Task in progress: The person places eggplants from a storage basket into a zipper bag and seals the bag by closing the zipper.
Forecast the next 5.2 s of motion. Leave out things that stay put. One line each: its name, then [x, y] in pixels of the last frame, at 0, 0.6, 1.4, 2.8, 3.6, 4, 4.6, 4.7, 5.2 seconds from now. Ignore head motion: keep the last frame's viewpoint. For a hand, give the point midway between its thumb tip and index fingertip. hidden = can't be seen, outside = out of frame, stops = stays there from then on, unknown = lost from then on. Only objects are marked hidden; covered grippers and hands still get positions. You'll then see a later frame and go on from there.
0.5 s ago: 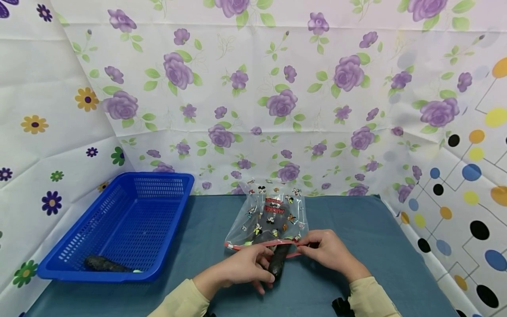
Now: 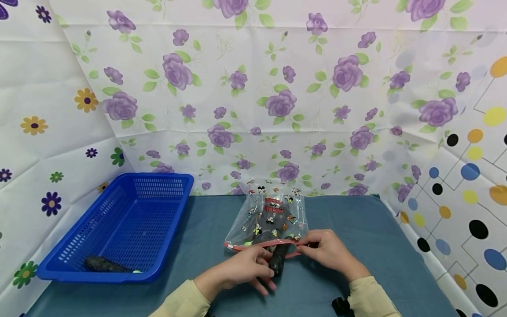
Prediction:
dark eggplant with green stem: [282, 249] [283, 247] [286, 241] [287, 237] stops

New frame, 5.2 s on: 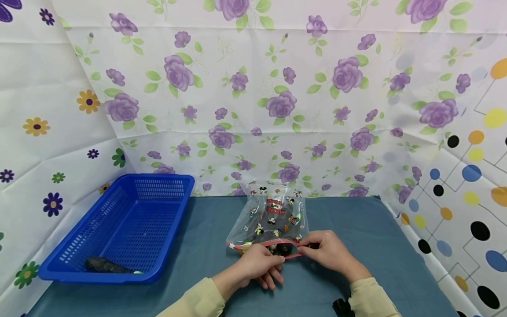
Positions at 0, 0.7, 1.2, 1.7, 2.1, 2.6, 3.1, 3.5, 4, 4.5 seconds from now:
left hand: [280, 262] [272, 250] [259, 232] [245, 218] [234, 211] [219, 204] [202, 194] [191, 190] [184, 198] [174, 211]

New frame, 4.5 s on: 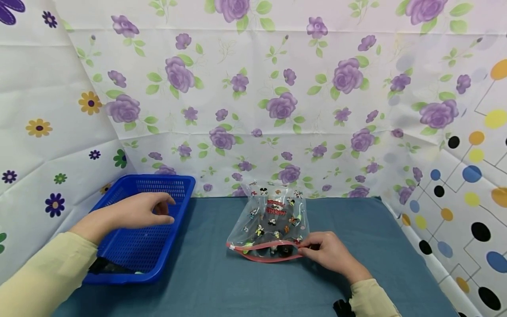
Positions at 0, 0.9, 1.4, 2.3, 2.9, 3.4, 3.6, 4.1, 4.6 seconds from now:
left hand: [175, 212] [165, 232] [158, 241] [154, 255] [150, 264] [141, 267] [137, 267] [137, 266] [140, 260]

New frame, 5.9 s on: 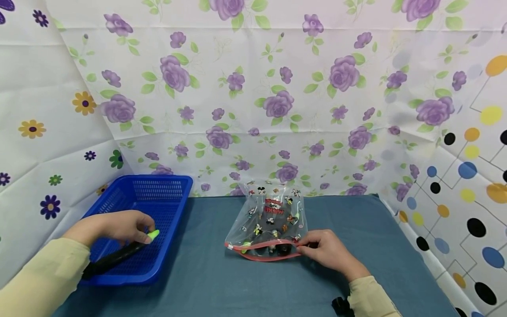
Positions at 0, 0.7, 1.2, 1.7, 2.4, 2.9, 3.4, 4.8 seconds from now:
dark eggplant with green stem: [122, 254] [132, 247] [141, 240] [153, 229] [168, 221] [179, 222] [190, 224] [215, 240]
left hand: [152, 238] [161, 223] [165, 214] [171, 203] [179, 194] [187, 193] [198, 192] [223, 208]

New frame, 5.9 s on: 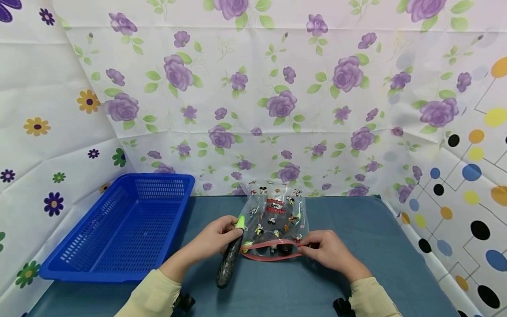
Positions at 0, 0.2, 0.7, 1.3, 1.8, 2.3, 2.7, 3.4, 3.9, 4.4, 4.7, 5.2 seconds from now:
dark eggplant with green stem: [231, 254] [233, 258] [236, 264] [241, 269] [244, 271] [244, 273] [242, 274] [246, 277] stops
left hand: [240, 225] [240, 226] [244, 235] [249, 246] [251, 249] [251, 254] [251, 255] [254, 253] [253, 259] [253, 267] stops

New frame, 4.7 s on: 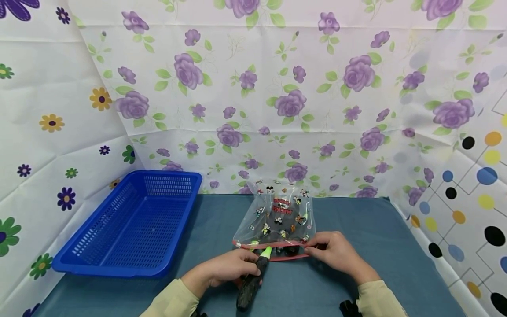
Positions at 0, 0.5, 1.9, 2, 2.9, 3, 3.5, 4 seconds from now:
dark eggplant with green stem: [253, 279] [254, 276] [255, 270] [255, 269] [255, 266] [255, 265] [256, 262] [256, 261]

